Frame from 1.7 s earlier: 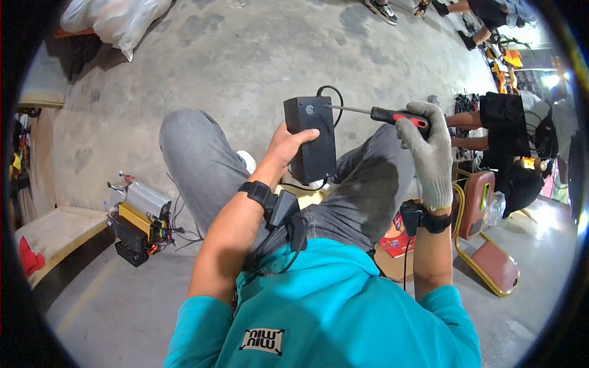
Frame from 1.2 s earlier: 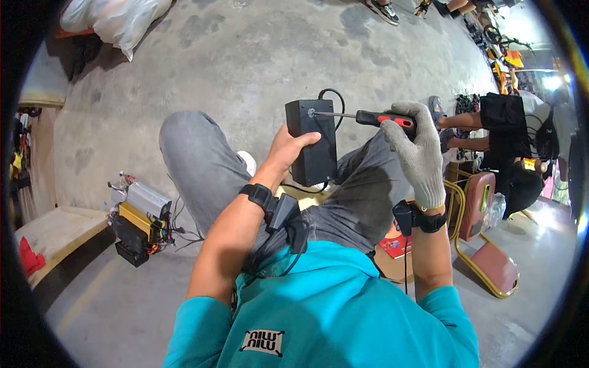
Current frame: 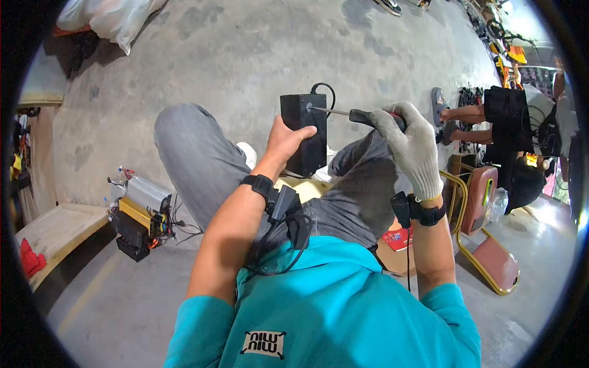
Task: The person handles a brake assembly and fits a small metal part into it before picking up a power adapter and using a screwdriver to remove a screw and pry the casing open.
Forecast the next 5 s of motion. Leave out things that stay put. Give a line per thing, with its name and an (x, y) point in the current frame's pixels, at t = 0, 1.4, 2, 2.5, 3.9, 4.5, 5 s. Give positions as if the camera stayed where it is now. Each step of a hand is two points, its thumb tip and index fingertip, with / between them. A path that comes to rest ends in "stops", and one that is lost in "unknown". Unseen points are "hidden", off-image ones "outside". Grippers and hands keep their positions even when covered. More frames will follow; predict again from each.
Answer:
right hand: (377, 116)/(388, 115) (381, 122)/(390, 112) (375, 121)/(386, 110) (375, 122)/(380, 107) (383, 110)/(387, 94) (376, 113)/(385, 95) (379, 118)/(384, 100)

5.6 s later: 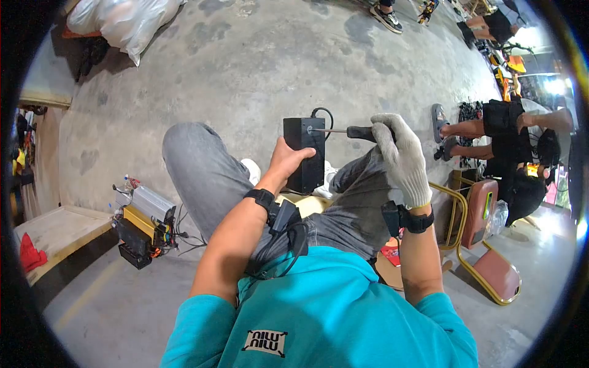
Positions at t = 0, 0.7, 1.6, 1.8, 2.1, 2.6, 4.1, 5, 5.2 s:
red and black screwdriver: (355, 132) (353, 134) (354, 133) (354, 133) (354, 132) (355, 134) (354, 130) (365, 119) (366, 115)
right hand: (375, 139)/(378, 122) (376, 139)/(381, 119) (375, 136)/(379, 116) (376, 134)/(380, 119) (374, 138)/(380, 120) (374, 137)/(380, 118) (375, 136)/(378, 119) (393, 125)/(390, 120) (377, 129)/(364, 129)

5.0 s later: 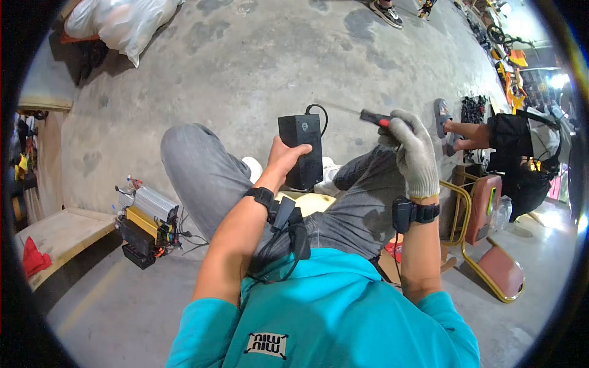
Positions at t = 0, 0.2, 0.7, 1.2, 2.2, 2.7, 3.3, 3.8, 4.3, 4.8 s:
black power adapter: (301, 151) (301, 151) (302, 151) (302, 152) (280, 144) (278, 147) (281, 144) (289, 139) (295, 128) (287, 126)
red and black screwdriver: (365, 115) (367, 110) (325, 114) (314, 112) (340, 131) (339, 126) (333, 127) (324, 129) (332, 124) (342, 121)
left hand: (309, 147)/(306, 140) (309, 147)/(306, 139) (310, 147)/(307, 139) (309, 147)/(303, 139) (284, 138)/(280, 131) (281, 140)/(275, 133) (283, 139)/(279, 131) (286, 131)/(289, 127) (296, 136)/(296, 131) (293, 139)/(286, 128)
right hand: (395, 120)/(391, 115) (378, 125)/(365, 125) (311, 131)/(315, 128) (307, 129)/(314, 123) (333, 142)/(335, 148) (330, 137)/(332, 144) (323, 138)/(325, 143) (313, 139)/(307, 138) (318, 136)/(312, 131) (334, 131)/(330, 131)

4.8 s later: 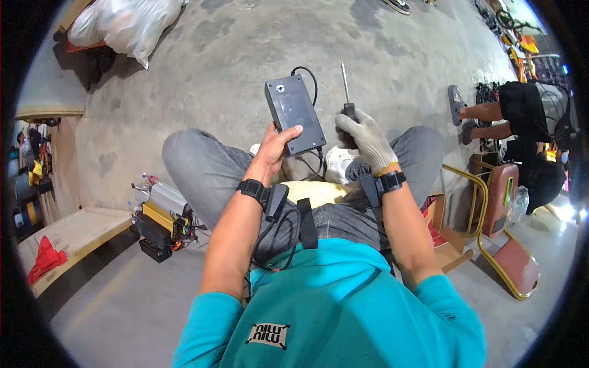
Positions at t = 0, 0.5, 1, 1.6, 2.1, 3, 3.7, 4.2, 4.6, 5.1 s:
red and black screwdriver: (349, 108) (360, 129) (363, 146) (357, 148) (356, 148) (350, 149) (348, 149) (347, 147) stops
right hand: (340, 118)/(338, 118) (381, 150)/(384, 124) (383, 157)/(386, 140) (375, 159)/(379, 140) (372, 154)/(380, 136) (366, 164)/(369, 144) (364, 156)/(371, 139) (366, 149)/(364, 127) (361, 147)/(358, 128) (366, 148)/(364, 129)

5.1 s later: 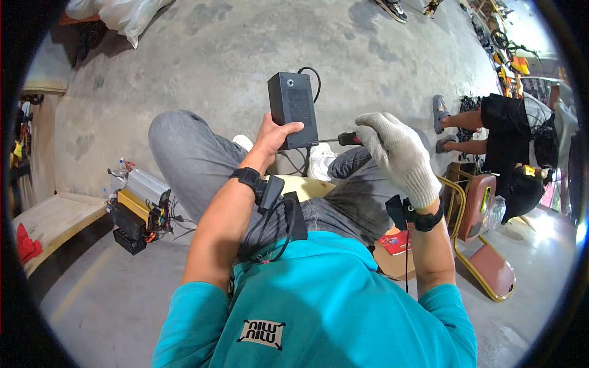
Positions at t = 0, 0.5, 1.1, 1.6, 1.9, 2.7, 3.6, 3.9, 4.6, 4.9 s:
right hand: (365, 145)/(364, 127) (363, 136)/(365, 124) (363, 135)/(364, 117) (369, 135)/(367, 114) (370, 141)/(370, 119) (372, 130)/(375, 115) (369, 134)/(367, 122) (373, 131)/(376, 118) (375, 131)/(374, 118) (369, 140)/(369, 123)

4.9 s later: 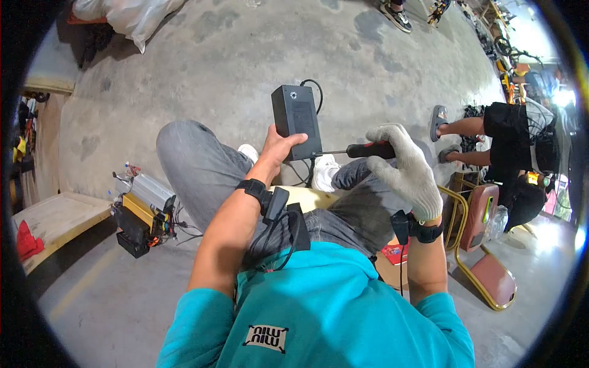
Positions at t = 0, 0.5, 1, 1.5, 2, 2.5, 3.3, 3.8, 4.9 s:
red and black screwdriver: (355, 151) (355, 151) (353, 150) (357, 150) (356, 151) (356, 150) (357, 150) (378, 122) (323, 145)
right hand: (372, 155)/(373, 138) (373, 153)/(375, 132) (375, 150)/(380, 129) (377, 152)/(382, 131) (376, 156)/(376, 136) (372, 156)/(376, 135) (379, 154)/(380, 134) (410, 127)/(405, 123) (312, 155)/(324, 152)

